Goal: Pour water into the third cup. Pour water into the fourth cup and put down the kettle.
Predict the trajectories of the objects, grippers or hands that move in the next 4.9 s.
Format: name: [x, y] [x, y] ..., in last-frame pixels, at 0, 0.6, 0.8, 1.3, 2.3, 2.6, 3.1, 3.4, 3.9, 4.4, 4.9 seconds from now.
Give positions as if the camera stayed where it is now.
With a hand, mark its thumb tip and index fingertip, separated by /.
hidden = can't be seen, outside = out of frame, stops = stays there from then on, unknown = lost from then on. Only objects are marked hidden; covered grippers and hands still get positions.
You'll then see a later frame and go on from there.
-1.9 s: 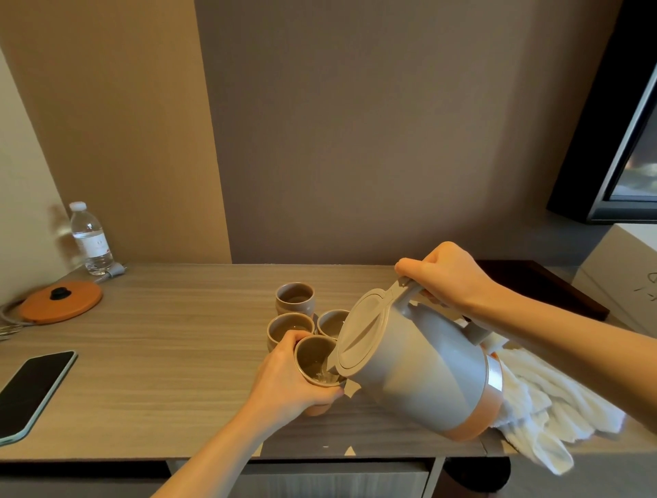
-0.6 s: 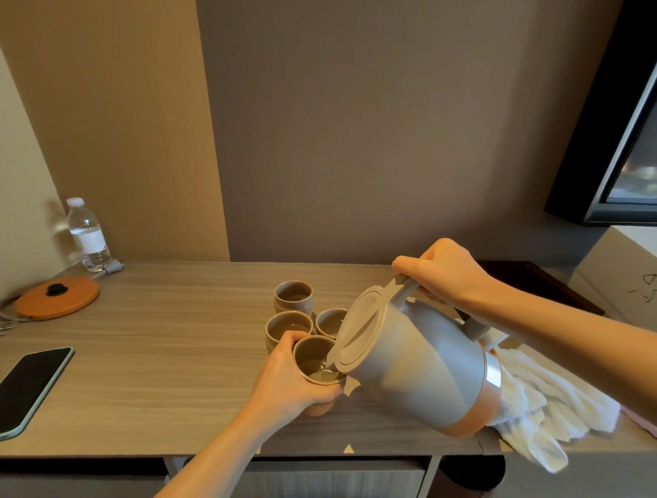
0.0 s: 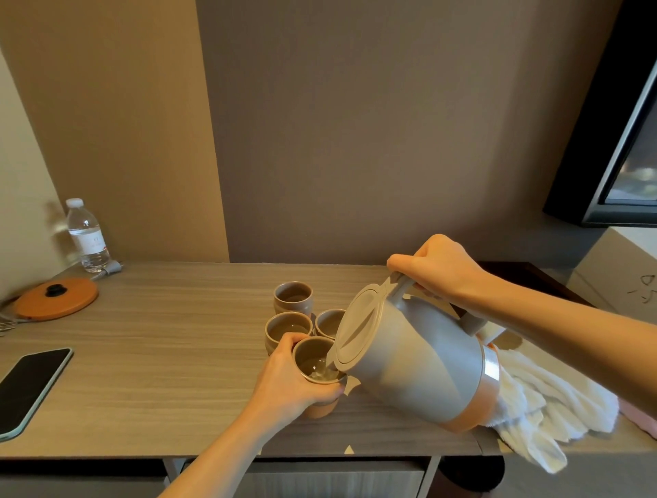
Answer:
beige kettle with orange base: [416, 357] [415, 350] [414, 349] [410, 348] [421, 321] [420, 326] [419, 330] stops
ceramic cup with orange base: [318, 374] [318, 372] [319, 372] [314, 358] [331, 272] [334, 280] [340, 295] [335, 300] [336, 300] [330, 298] [330, 298]
left hand: [350, 387]/[317, 338] [352, 385]/[316, 339] [351, 384]/[316, 338] [344, 371]/[310, 326] [354, 263]/[310, 235] [353, 274]/[325, 252] [356, 293]/[334, 283] [355, 304]/[329, 286] [356, 301]/[331, 287] [305, 310]/[282, 275] [307, 309]/[280, 283]
right hand: [389, 261]/[413, 285] [385, 257]/[409, 276] [383, 257]/[409, 274] [410, 254]/[426, 276] [483, 265]/[480, 282] [477, 278]/[475, 296] [473, 284]/[469, 301] [472, 285]/[468, 302] stops

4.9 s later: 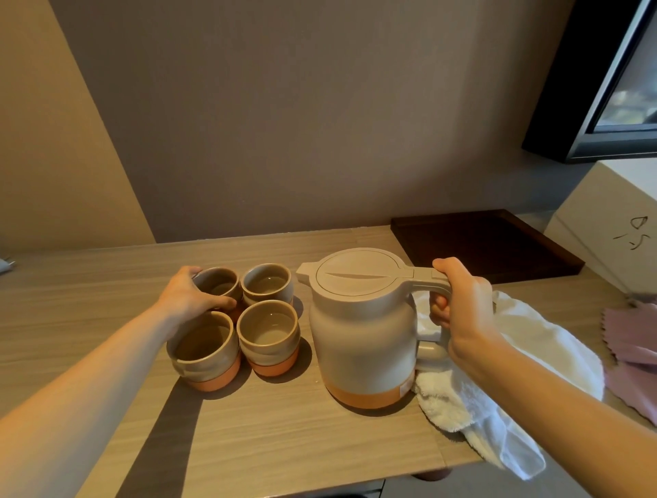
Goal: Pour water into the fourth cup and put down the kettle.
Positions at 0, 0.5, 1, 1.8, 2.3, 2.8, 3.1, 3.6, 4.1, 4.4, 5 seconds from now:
beige kettle with orange base: [363, 329] [361, 329] [348, 326] [305, 387] [315, 390] [324, 391] [329, 389] [338, 394] [345, 399] stops
ceramic cup with orange base: [218, 291] [186, 281] [136, 276] [114, 409] [133, 413] [142, 419] [142, 427] [155, 432] [164, 450] [176, 444] [179, 447]
left hand: [236, 302]/[201, 271] [213, 282]/[173, 257] [189, 260]/[140, 230] [212, 399]/[184, 320] [227, 413]/[207, 329] [232, 418]/[208, 336] [235, 422]/[211, 342] [243, 429]/[217, 348] [256, 439]/[227, 363] [260, 435]/[231, 358] [263, 439]/[232, 364]
right hand: [435, 262]/[428, 289] [430, 261]/[421, 284] [428, 229]/[426, 258] [341, 227]/[361, 269] [322, 237]/[348, 281] [315, 241]/[337, 281] [304, 241]/[329, 282] [307, 245]/[340, 283] [298, 253]/[336, 295] [299, 256]/[334, 296] [296, 260]/[340, 293]

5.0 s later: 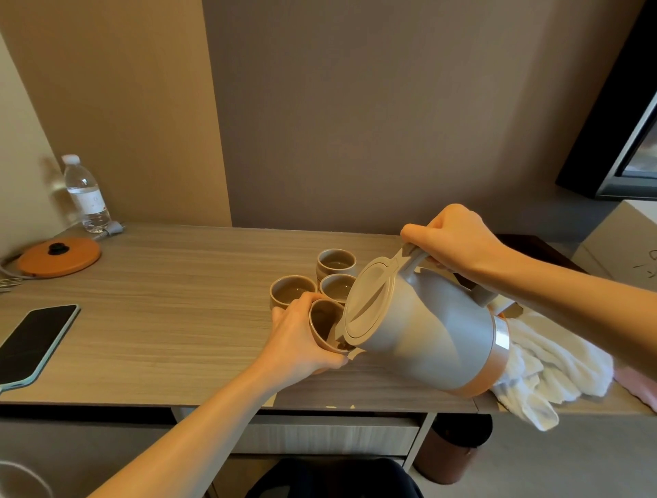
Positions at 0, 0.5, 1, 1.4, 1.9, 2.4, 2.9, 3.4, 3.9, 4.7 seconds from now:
ceramic cup with orange base: [325, 329] [326, 332] [327, 335] [328, 337] [329, 340] stops
left hand: [355, 354]/[333, 303] [353, 357]/[333, 306] [354, 359]/[334, 309] [355, 361]/[333, 311] [359, 364]/[335, 312] [360, 367]/[335, 314] [361, 369]/[333, 317] [358, 368]/[332, 316] [362, 364]/[332, 314] [361, 362]/[330, 314]
right hand: [401, 229]/[424, 257] [399, 229]/[421, 257] [400, 233]/[426, 259] [399, 235]/[433, 257] [397, 234]/[431, 256] [396, 236]/[435, 255] [392, 239]/[431, 258] [390, 238]/[432, 249] [388, 235]/[429, 243] [380, 231]/[421, 242]

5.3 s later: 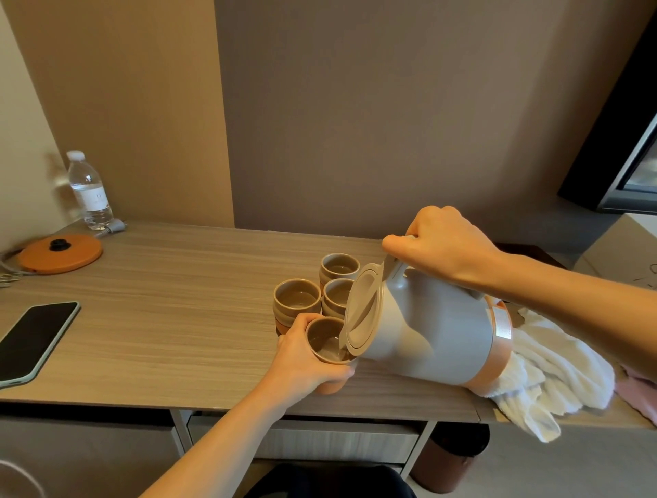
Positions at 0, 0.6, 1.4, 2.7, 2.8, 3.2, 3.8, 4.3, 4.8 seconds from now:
beige kettle with orange base: [428, 325] [432, 321] [423, 293] [418, 294] [419, 296] [417, 301] [418, 312] [424, 301] [411, 280]
ceramic cup with orange base: [331, 349] [329, 342] [336, 281] [304, 265] stops
left hand: [363, 370]/[333, 320] [357, 358]/[329, 310] [358, 287]/[327, 252] [321, 276]/[294, 262] [321, 279]/[296, 266] [317, 280]/[284, 255] [387, 257]/[390, 237] [423, 285]/[426, 254] [410, 260]/[413, 237]
right hand: [388, 237]/[428, 255] [419, 225]/[454, 250] [485, 214]/[488, 242] [480, 238]/[470, 256] [479, 239]/[469, 257] [481, 247]/[469, 264] [482, 261]/[471, 282] [479, 257]/[471, 276] [461, 249]/[451, 262]

